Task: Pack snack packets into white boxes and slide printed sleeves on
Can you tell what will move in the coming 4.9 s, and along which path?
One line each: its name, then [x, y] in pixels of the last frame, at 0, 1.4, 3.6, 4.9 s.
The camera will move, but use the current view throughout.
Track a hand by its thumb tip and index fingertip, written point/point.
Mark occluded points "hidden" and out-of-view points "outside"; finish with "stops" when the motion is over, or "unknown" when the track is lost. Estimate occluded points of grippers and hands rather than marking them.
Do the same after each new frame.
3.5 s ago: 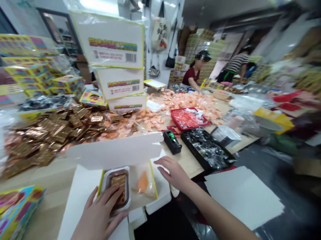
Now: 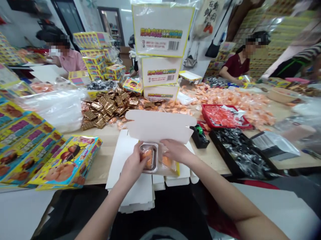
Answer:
round black candy in clear wrapper: hidden [239, 137] hidden [163, 150]
small white sachet: hidden hidden [242, 115] [203, 157]
left hand: [146, 156]/[141, 143] [150, 160]/[151, 153] unknown
right hand: [165, 154]/[160, 145] [240, 137]/[238, 136] [240, 118]/[242, 120] [204, 151]/[202, 152]

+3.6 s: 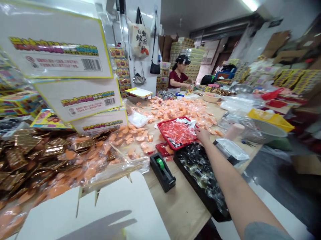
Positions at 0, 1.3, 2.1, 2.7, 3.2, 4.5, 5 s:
small white sachet: [194, 127] outside outside hidden hidden hidden hidden
right hand: [193, 130]/[195, 131] [165, 239]/[165, 233] [121, 218]/[121, 209] outside outside/[119, 234] outside outside

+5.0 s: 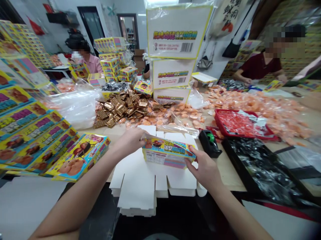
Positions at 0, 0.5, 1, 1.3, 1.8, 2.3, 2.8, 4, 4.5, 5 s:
yellow printed snack box with white interior: [168, 152] [168, 159] [170, 155] [170, 156] [171, 156] [170, 153] [167, 155] [176, 154] [176, 155] [171, 154]
left hand: [143, 139]/[149, 137] [157, 172]/[157, 155] [167, 155]/[184, 147] [169, 156]/[184, 147] [170, 157]/[184, 148] [173, 160]/[179, 158] [185, 153]/[182, 149] [166, 157]/[170, 147] [156, 162]/[162, 160] [152, 168]/[161, 163]
right hand: [187, 159]/[189, 146] [193, 151]/[190, 149] [220, 142]/[218, 145] [220, 144]/[218, 148] [222, 156]/[217, 157] [189, 152]/[191, 141] [189, 156]/[193, 143] [219, 148]/[218, 151] [213, 162]/[208, 158] [164, 158]/[172, 147]

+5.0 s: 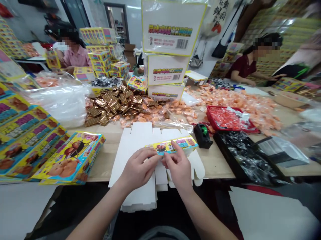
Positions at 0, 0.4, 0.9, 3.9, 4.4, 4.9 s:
yellow printed snack box with white interior: [172, 147] [174, 146] [164, 148] [60, 146] stops
white and yellow folding box: hidden hidden hidden [193, 174] [176, 163] [179, 162]
left hand: [155, 162]/[164, 157] [163, 152]/[163, 150] [150, 156]/[145, 141] [159, 141]/[157, 139] [160, 142]/[159, 138] unknown
right hand: [165, 152]/[171, 141] [166, 155]/[171, 143] [181, 177]/[181, 166] unknown

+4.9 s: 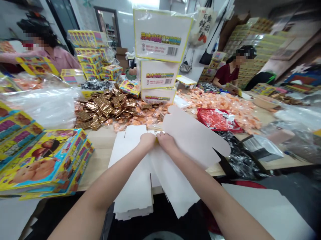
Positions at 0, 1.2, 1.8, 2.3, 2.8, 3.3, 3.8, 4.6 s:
white and yellow folding box: [173, 163] [163, 161] [165, 156] [161, 157] [163, 154] [162, 163] [154, 157] [159, 154]
right hand: [161, 137]/[158, 137] [182, 158]/[175, 165] [180, 169]/[178, 166] [177, 168]/[177, 170] [172, 192]/[170, 195] [169, 183]/[168, 184] [199, 140]/[196, 132] [204, 161]/[202, 154]

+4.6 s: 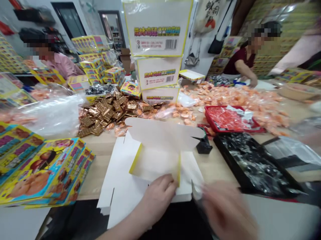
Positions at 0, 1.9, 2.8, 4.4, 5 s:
white and yellow folding box: [156, 163] [160, 167] [158, 168] [153, 165] [158, 190]
wrapped foil tray: hidden [154, 162] [143, 166] [143, 166] [151, 199]
round black candy in clear wrapper: hidden [266, 169] [161, 174] [158, 179] [158, 179]
left hand: [170, 191]/[176, 186] [153, 179]/[156, 177] [121, 151]/[124, 147] unknown
right hand: [206, 182]/[202, 174] [265, 161]/[260, 165] [169, 178]/[165, 173] [178, 166]/[171, 163] [127, 184]/[123, 167]

